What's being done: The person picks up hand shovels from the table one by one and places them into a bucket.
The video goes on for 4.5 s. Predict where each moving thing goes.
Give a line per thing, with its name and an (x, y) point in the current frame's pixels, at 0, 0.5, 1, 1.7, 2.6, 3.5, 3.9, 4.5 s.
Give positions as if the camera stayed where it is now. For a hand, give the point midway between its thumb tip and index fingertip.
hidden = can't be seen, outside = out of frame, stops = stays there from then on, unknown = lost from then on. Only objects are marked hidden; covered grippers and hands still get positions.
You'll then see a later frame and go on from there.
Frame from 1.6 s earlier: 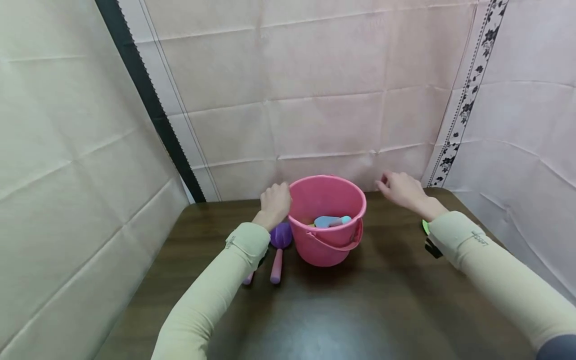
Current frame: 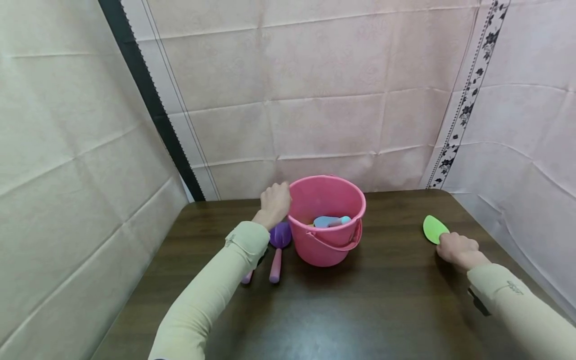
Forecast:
green shovel with wooden handle: (442, 236) (435, 231) (425, 219) (414, 203) (394, 188) (363, 186) (349, 190) (336, 204)
right hand: (443, 248) (435, 242) (427, 229) (416, 210) (395, 195) (366, 192) (354, 196) (341, 206)

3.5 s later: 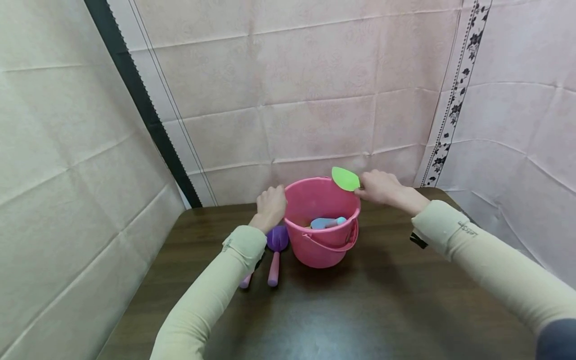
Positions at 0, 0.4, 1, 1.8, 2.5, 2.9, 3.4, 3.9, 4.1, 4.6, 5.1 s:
green shovel with wooden handle: (355, 184) (341, 189) (329, 204) (321, 215) (320, 219) (320, 220) (320, 221) (322, 221) stops
left hand: (281, 197) (281, 197) (281, 198) (280, 198) (281, 197) (281, 197) (281, 198) (280, 197) (280, 196) (271, 190) (242, 229)
right hand: (360, 192) (348, 195) (336, 206) (327, 216) (323, 219) (323, 219) (322, 219) (326, 207) (332, 186) (343, 185) (341, 186)

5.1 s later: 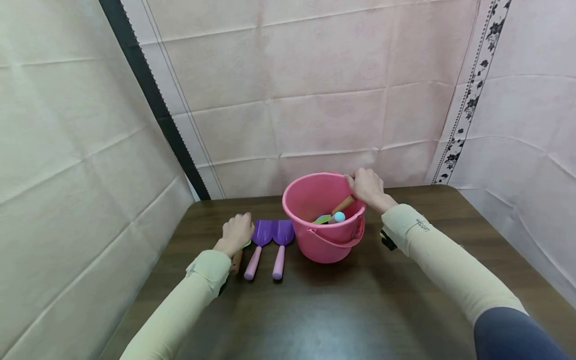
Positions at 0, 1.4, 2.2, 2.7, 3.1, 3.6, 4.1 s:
pale green shovel with wooden handle: (239, 253) (239, 240) (241, 233) (240, 229) (239, 226) (240, 219) (243, 210)
left hand: (248, 223) (240, 252) (239, 246) (239, 242) (238, 239) (239, 232) (240, 222)

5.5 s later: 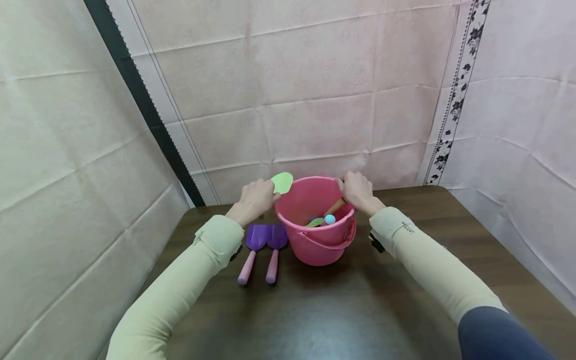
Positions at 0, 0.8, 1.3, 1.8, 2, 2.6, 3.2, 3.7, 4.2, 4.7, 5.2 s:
pale green shovel with wooden handle: (276, 189) (306, 200) (312, 207) (316, 213) (317, 215) (315, 219) (315, 221) (316, 221) (311, 223) stops
purple shovel with pink handle: (253, 252) (253, 252) (253, 252) (253, 252) (253, 252) (253, 252) (253, 252) (253, 252) (253, 252) (253, 252) (259, 238)
left hand: (271, 198) (300, 207) (307, 212) (306, 215) (307, 217) (307, 222) (307, 224) (310, 222) (273, 180) (254, 232) (254, 253)

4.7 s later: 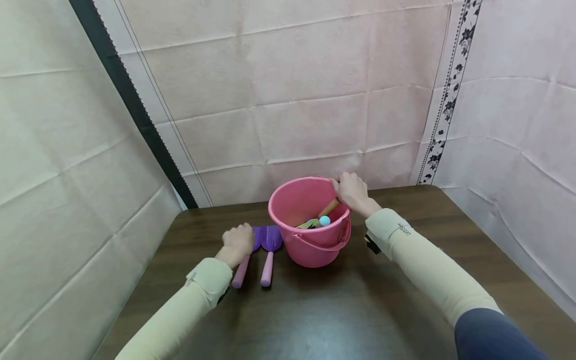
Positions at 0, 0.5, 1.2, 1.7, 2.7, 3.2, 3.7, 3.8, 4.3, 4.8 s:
purple shovel with pink handle: (248, 256) (249, 245) (247, 246) (243, 238) (239, 218) (245, 207) (257, 197) (261, 196) (285, 198) (301, 204)
left hand: (247, 234) (248, 256) (247, 256) (243, 248) (237, 229) (243, 216) (254, 208) (258, 206) (280, 207) (294, 208)

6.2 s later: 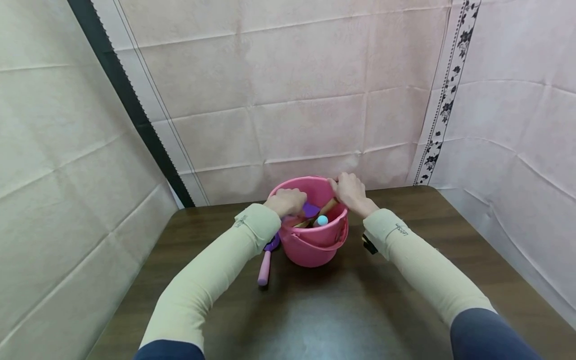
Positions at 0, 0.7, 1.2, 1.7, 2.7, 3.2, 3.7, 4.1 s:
purple shovel with pink handle: (305, 211) (305, 212) (297, 221) stops
purple shovel with pink handle: (268, 252) (268, 252) (268, 252) (268, 252) (268, 247) (266, 246) (254, 229) (250, 209)
left hand: (299, 212) (299, 214) (291, 215) (289, 194) (268, 260) (265, 259) (253, 241) (249, 223)

